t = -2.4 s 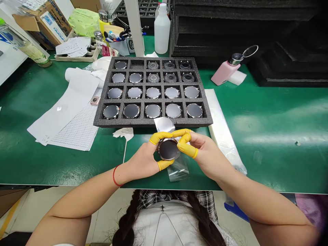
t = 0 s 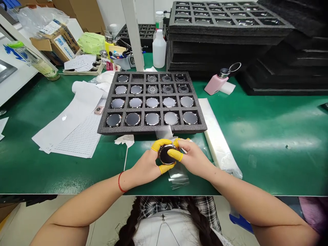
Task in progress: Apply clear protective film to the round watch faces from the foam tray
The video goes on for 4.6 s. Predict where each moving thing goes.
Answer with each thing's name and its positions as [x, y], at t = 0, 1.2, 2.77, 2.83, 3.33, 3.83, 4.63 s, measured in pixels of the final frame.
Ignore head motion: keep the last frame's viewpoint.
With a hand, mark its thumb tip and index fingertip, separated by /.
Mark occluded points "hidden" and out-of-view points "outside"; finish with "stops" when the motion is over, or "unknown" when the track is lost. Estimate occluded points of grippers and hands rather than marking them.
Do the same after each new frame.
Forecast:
round black watch face: [167, 154] [142, 74] [136, 78] stops
round black watch face: [152, 79] hidden [168, 153] [167, 154] [169, 164] [165, 157] [160, 148]
clear plastic film strip: [175, 171] [173, 161] [175, 172] [175, 172] [174, 181] [171, 178] [166, 172]
small white wiping cloth: hidden hidden hidden hidden [170, 143] [170, 143] [162, 144]
left hand: [174, 164]/[173, 144] [172, 161]/[179, 148] [173, 162]/[169, 138] [174, 166]/[171, 141] [176, 173]/[179, 163] unknown
right hand: [166, 149]/[176, 157] [137, 77]/[138, 76] [175, 145]/[173, 145] [176, 146]/[173, 148] [171, 164]/[159, 156] [192, 153]/[186, 154] [166, 156]/[161, 157]

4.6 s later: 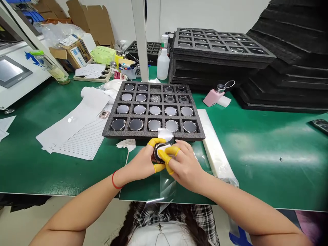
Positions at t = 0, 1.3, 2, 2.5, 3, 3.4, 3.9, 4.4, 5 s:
round black watch face: [161, 153] [161, 154] [155, 143] [152, 142] [155, 142] [155, 141] [150, 137] [167, 156] [167, 157]
clear plastic film strip: [166, 178] [165, 176] [163, 172] [171, 171] [171, 174] [171, 174] [171, 171] [171, 184] [172, 183]
small white wiping cloth: [163, 150] [173, 143] [175, 149] [167, 152] [167, 152] [167, 152] [167, 152] hidden hidden
round clear protective film: hidden hidden hidden hidden hidden hidden [176, 159] [168, 156] [168, 157]
left hand: [168, 165]/[165, 145] [167, 165]/[166, 145] [162, 153]/[155, 133] [163, 153]/[153, 134] [164, 150]/[156, 133] [164, 151]/[156, 134] [160, 144]/[151, 130] [172, 167]/[171, 147] [172, 168]/[172, 147]
right hand: [167, 161]/[162, 162] [180, 149]/[173, 150] [181, 154]/[174, 154] [172, 156]/[169, 141] [172, 155]/[169, 143] [172, 154]/[172, 157] [186, 155]/[186, 159] [175, 151]/[179, 157] [173, 153]/[173, 156]

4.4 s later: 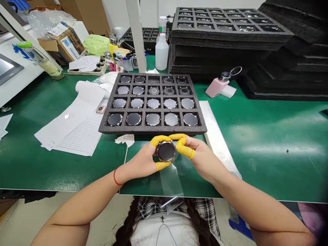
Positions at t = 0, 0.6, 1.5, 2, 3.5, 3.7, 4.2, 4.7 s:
round black watch face: [166, 151] [166, 152] [166, 152] [166, 152] [165, 153] [165, 151] [169, 155] [169, 158]
clear plastic film strip: [171, 179] [171, 179] [171, 179] [172, 179] [171, 179] [170, 178] [170, 182] [171, 187]
round clear protective film: [167, 151] [167, 152] [167, 152] [167, 152] [166, 153] [165, 151] [169, 155] [169, 158]
left hand: [172, 162]/[171, 142] [171, 162]/[172, 142] [171, 162]/[171, 142] [171, 162]/[171, 142] [170, 163]/[171, 143] [172, 162]/[170, 142] [175, 168]/[175, 146] [173, 172]/[176, 150]
right hand: [174, 146]/[178, 152] [172, 148]/[172, 151] [173, 148]/[175, 153] [172, 148]/[177, 153] [173, 150]/[175, 152] [171, 149]/[172, 143] [169, 145]/[176, 157] [164, 157]/[161, 153]

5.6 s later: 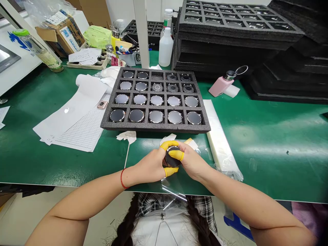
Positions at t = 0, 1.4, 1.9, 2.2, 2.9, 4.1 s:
round black watch face: [173, 156] [166, 145] [164, 139] [162, 71] hidden [157, 74]
round black watch face: [157, 87] [157, 87] [157, 87] [157, 87] hidden [166, 151]
clear plastic film strip: [174, 187] [170, 180] [166, 174] [168, 174] [163, 173] [169, 177]
round clear protective film: [173, 156] [167, 144] [167, 138] [163, 72] hidden hidden
left hand: [177, 170]/[180, 153] [173, 157]/[169, 135] [173, 152]/[167, 128] [171, 154]/[176, 151] [169, 155]/[178, 144] [173, 162]/[174, 144]
right hand: [167, 152]/[164, 150] [167, 155]/[165, 148] [167, 135]/[166, 138] [163, 71]/[165, 66] [158, 82]/[152, 82] [175, 150]/[162, 140]

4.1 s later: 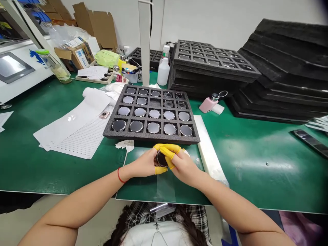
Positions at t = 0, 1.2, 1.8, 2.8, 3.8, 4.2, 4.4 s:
round black watch face: [162, 159] [154, 160] [160, 156] [160, 154] [158, 148] [158, 148] [159, 152]
clear plastic film strip: [164, 184] [146, 181] [162, 180] [160, 178] [163, 176] stops
small white wiping cloth: hidden [165, 149] [162, 153] [168, 158] [163, 155] [178, 150] [167, 149]
left hand: [168, 170]/[170, 153] [154, 178]/[164, 154] [163, 167]/[165, 148] [166, 166]/[165, 146] [160, 159]/[160, 139] [163, 157]/[160, 139] [164, 160]/[163, 143]
right hand: [170, 158]/[159, 148] [165, 158]/[163, 156] [168, 161]/[160, 159] [175, 161]/[169, 164] [172, 162]/[166, 164] [180, 149]/[172, 147] [175, 151]/[170, 146]

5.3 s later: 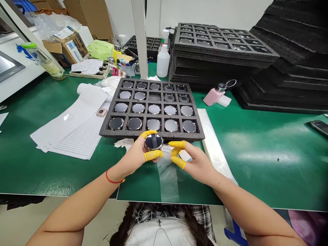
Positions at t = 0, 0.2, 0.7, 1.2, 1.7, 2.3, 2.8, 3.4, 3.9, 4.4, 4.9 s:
round black watch face: [154, 141] [157, 149] [157, 148] [155, 147] [149, 143] [167, 158] stops
clear plastic film strip: [168, 176] [169, 178] [170, 178] [171, 178] [168, 175] [172, 182] [168, 183] stops
round clear protective film: hidden hidden hidden hidden [166, 155] [173, 159] [167, 159] stops
left hand: [163, 153]/[157, 135] [167, 162]/[164, 144] [165, 160]/[162, 144] [165, 158]/[162, 145] [159, 151]/[151, 133] [170, 167]/[169, 148] [170, 169]/[172, 148] stops
right hand: [174, 156]/[169, 147] [173, 160]/[167, 158] [174, 157]/[169, 156] [174, 157]/[173, 159] [177, 159]/[178, 165] [178, 152]/[181, 157] [173, 154]/[176, 160] stops

